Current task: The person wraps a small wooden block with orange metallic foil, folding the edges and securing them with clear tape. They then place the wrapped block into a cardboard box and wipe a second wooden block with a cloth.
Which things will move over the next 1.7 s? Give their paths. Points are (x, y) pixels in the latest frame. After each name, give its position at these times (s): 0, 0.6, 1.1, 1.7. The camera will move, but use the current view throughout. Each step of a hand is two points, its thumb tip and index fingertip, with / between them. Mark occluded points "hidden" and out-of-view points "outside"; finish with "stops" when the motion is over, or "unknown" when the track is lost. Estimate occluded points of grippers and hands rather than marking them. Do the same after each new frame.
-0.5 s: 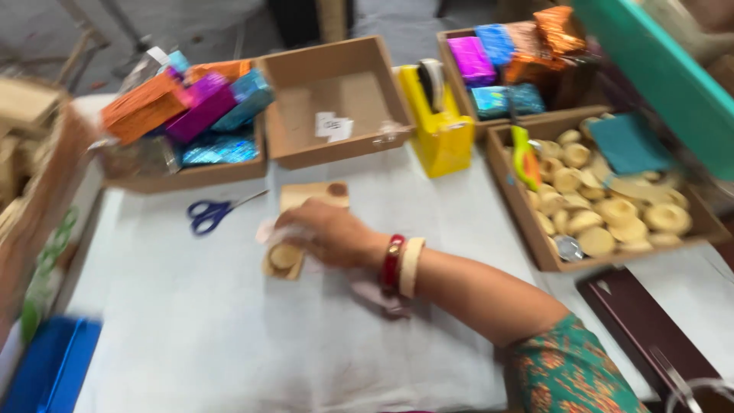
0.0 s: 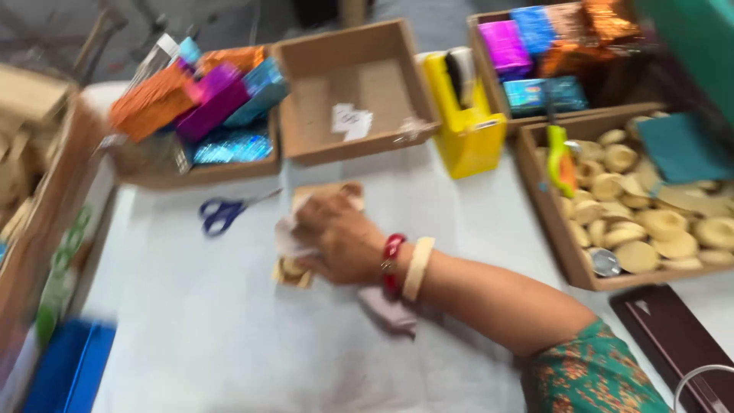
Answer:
pale pink cloth: (382, 305) (372, 285) (372, 292) (332, 282)
wooden block with round disc: (294, 270) (294, 221) (291, 230) hidden
left hand: (248, 410)/(235, 357) (340, 250)/(313, 195) (345, 252)/(323, 204) (304, 230)/(327, 224)
right hand: (304, 256)/(295, 225) (323, 234)/(321, 219) (328, 216)/(343, 220) (306, 266)/(279, 240)

